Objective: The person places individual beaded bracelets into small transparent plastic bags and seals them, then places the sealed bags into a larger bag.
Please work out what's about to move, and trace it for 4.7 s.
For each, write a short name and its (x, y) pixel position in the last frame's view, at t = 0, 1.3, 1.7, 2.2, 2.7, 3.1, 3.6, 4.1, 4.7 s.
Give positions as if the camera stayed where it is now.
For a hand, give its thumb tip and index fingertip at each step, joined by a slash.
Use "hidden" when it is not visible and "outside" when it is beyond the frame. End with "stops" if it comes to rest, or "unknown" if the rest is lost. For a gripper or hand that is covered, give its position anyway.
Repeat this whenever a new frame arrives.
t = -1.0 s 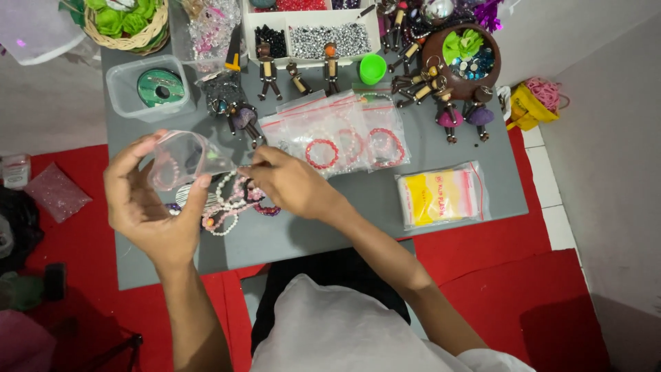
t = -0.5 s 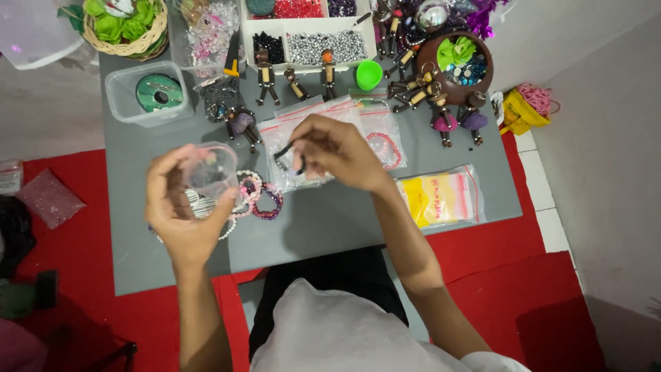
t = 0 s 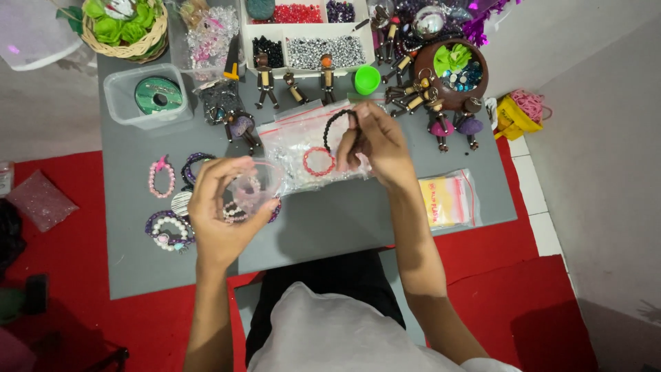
small clear zip bag: (253, 189) (303, 180) (310, 180) (310, 182) (309, 174) (308, 171) (320, 178) stops
black beaded bracelet: (342, 131) (346, 155) (335, 160) (329, 154) (326, 152) (316, 153) (327, 188) hidden hidden
left hand: (276, 196)/(245, 158) (333, 187)/(301, 154) (340, 187)/(306, 155) (340, 177)/(308, 154) (340, 169)/(303, 140) (337, 164)/(300, 137) (322, 170)/(299, 140) (302, 159)/(304, 162) (311, 172)/(314, 174)
right hand: (365, 108)/(349, 122) (364, 141)/(354, 133) (351, 149)/(342, 139) (342, 144)/(334, 128) (335, 146)/(332, 131) (335, 132)/(327, 121) (344, 146)/(342, 143) (329, 177)/(335, 141) (321, 175)/(320, 176)

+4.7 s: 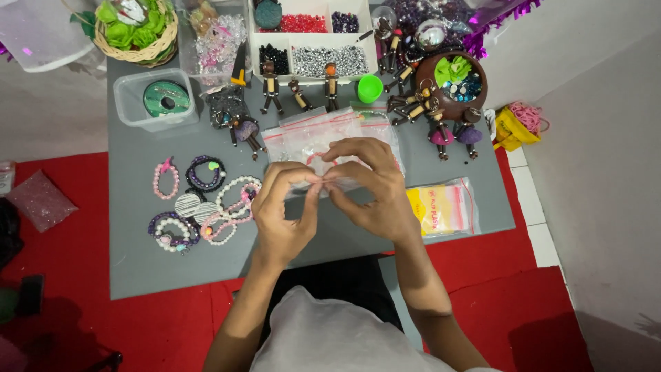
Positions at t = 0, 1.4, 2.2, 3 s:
left hand: (317, 177)/(319, 180) (297, 177)/(301, 181) (316, 184)/(307, 178) (309, 186)/(310, 187)
right hand: (326, 181)/(325, 182) (346, 180)/(352, 176) (353, 180)/(354, 179) (334, 207)/(340, 185)

